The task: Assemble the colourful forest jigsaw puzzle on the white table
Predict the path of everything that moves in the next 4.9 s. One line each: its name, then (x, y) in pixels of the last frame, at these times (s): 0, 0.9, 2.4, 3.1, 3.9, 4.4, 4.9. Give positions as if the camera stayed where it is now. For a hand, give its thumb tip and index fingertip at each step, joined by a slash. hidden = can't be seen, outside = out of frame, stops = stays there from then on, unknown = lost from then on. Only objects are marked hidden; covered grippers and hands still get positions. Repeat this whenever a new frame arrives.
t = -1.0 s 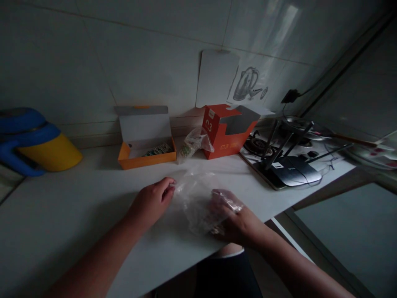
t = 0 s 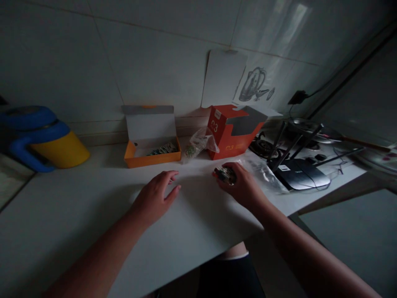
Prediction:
stack of colourful jigsaw pieces: (226, 175) (173, 180) (184, 174) (183, 189) (182, 188) (186, 172) (184, 177)
left hand: (177, 186)/(178, 175) (166, 174)/(170, 169) (166, 174)/(170, 165) (192, 207)/(186, 179) (187, 207)/(182, 172) unknown
right hand: (219, 179)/(224, 169) (169, 198)/(170, 169) (180, 173)/(175, 170) (183, 183)/(176, 190) (185, 174)/(178, 181) (189, 159)/(185, 163) (177, 190)/(178, 168)

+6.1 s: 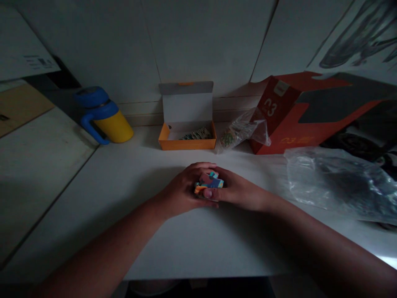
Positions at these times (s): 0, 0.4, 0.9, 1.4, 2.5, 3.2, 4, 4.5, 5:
stack of colourful jigsaw pieces: (208, 185) (208, 178) (206, 178) (204, 177) (208, 178) (222, 196) stops
blue, maroon and orange jigsaw piece: (209, 182) (210, 173) (208, 170) (208, 172) (224, 153) (221, 157) (210, 161) (183, 164) (185, 166)
white and teal jigsaw piece: hidden hidden hidden hidden (209, 172) (225, 191) (226, 190) (227, 178) (228, 176)
left hand: (218, 208)/(217, 178) (220, 200)/(214, 175) (219, 194)/(212, 172) (215, 191)/(212, 169) (214, 186)/(212, 167) (233, 208)/(227, 182) (205, 164)/(204, 172) (183, 163)/(176, 172) (188, 164)/(181, 171)
right hand: (204, 192)/(197, 181) (206, 182)/(207, 175) (211, 173)/(213, 169) (213, 167)/(216, 173) (230, 146)/(231, 153) (225, 148)/(227, 156) (224, 156)/(223, 163) (226, 191)/(231, 190) (225, 179)/(234, 191)

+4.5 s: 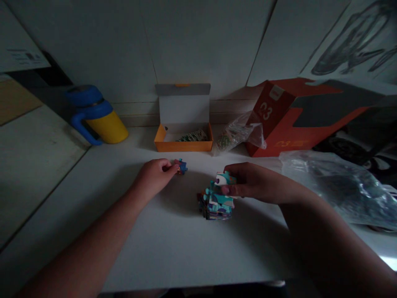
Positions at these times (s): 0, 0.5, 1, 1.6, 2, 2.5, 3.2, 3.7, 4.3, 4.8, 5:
stack of colourful jigsaw pieces: (216, 203) (216, 203) (217, 200) (218, 200) (217, 201) (215, 231) stops
white and teal jigsaw piece: (223, 181) (224, 179) (224, 172) (225, 164) (225, 167) (224, 182) (219, 173) stops
purple, white and teal jigsaw piece: hidden hidden (221, 197) (220, 196) (219, 193) (189, 159) (206, 175) stops
left hand: (179, 166)/(171, 175) (184, 166)/(177, 174) (228, 223)/(220, 182) (224, 213)/(222, 187) (221, 212)/(215, 185) (186, 160)/(182, 157) (199, 174)/(196, 160) (197, 173)/(196, 168) (194, 171)/(194, 168) (196, 173)/(195, 173) (197, 175)/(195, 175)
right hand: (222, 195)/(227, 194) (221, 182)/(231, 195) (221, 173)/(225, 180) (223, 161)/(226, 170) (222, 164)/(226, 173) (218, 175)/(219, 184) (222, 168)/(225, 169) (229, 165)/(231, 166) outside outside outside

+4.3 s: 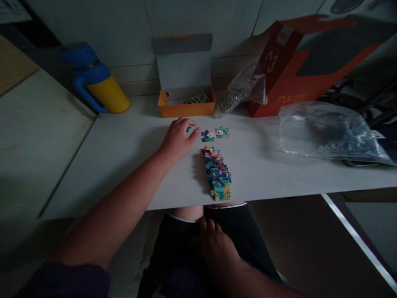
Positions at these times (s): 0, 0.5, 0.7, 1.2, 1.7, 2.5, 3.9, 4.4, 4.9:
stack of colourful jigsaw pieces: (216, 173) (216, 173) (216, 173) (217, 176) (191, 169) (139, 159) (128, 136) stops
orange jigsaw piece: hidden hidden hidden hidden (196, 140) (196, 140) (198, 143) (200, 146) (202, 148)
left hand: (197, 130)/(197, 128) (198, 132)/(197, 131) (199, 133)/(198, 133) (230, 176)/(237, 157) (199, 190)/(204, 161) (153, 174)/(151, 148) (195, 137)/(202, 135) (203, 144)/(202, 140) (205, 146)/(202, 145)
right hand: (201, 239)/(198, 227) (214, 236)/(203, 226) (221, 242)/(215, 225) (223, 189)/(223, 176) (196, 175)/(197, 162) (187, 226)/(185, 230) (223, 139)/(223, 131) (223, 140)/(227, 134) (220, 139)/(224, 133)

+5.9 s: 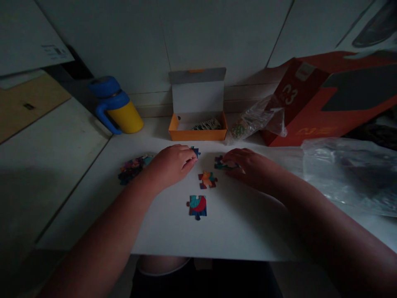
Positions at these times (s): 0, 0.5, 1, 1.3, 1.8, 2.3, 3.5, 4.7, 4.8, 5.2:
blue, maroon and orange jigsaw piece: (194, 152) (194, 152) (193, 153) (201, 156) (205, 161) (203, 157) stops
white and teal jigsaw piece: (231, 166) (237, 162) (244, 158) (244, 158) (244, 158) (244, 158) (239, 165) (238, 176) stops
purple, white and teal jigsaw piece: (220, 162) (224, 158) (229, 153) (229, 153) hidden hidden (226, 164) (225, 177) stops
orange jigsaw piece: (208, 180) (208, 180) (207, 180) (206, 178) (206, 173) (204, 169) stops
turquoise and purple jigsaw piece: (159, 190) (159, 190) hidden hidden hidden hidden (165, 172) (239, 163) (240, 163) (239, 160)
left hand: (196, 160)/(197, 162) (162, 151)/(160, 153) (184, 160)/(192, 155) (188, 165)/(202, 162) (196, 171)/(207, 173) (182, 154)/(190, 152) (161, 178)/(170, 166) (202, 176)/(205, 175) (203, 176)/(206, 176) (201, 175)/(203, 175)
right hand: (227, 171)/(220, 164) (227, 169)/(221, 164) (213, 186)/(210, 175) (212, 184)/(210, 174) (210, 180)/(209, 172) (211, 174)/(208, 168) (242, 171)/(239, 161) (235, 156)/(232, 156) (235, 156)/(233, 156) (237, 161)/(232, 158)

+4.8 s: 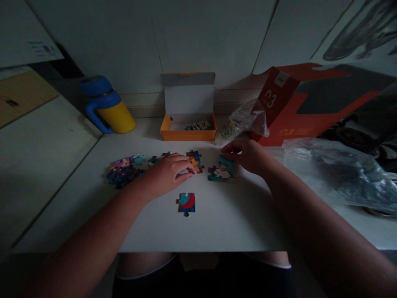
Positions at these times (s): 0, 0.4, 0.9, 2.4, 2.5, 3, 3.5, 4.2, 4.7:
teal jigsaw piece with dark blue leaves: (153, 160) (153, 160) (153, 160) (190, 159) (191, 160) (199, 165) (205, 164) (205, 167) (204, 168)
left hand: (192, 175)/(196, 174) (191, 173)/(193, 173) (162, 145)/(166, 145) (185, 159)/(180, 159) (186, 158)/(181, 159) (195, 167)/(193, 167) (194, 175)/(198, 165) (193, 177)/(195, 168) (192, 175)/(196, 170)
right hand: (224, 155)/(222, 155) (226, 160)/(221, 157) (227, 160)/(222, 157) (226, 162)/(222, 159) (226, 161)/(222, 158) (206, 163)/(204, 161) (214, 159)/(211, 160) (212, 163)/(210, 163) (209, 174)/(205, 163)

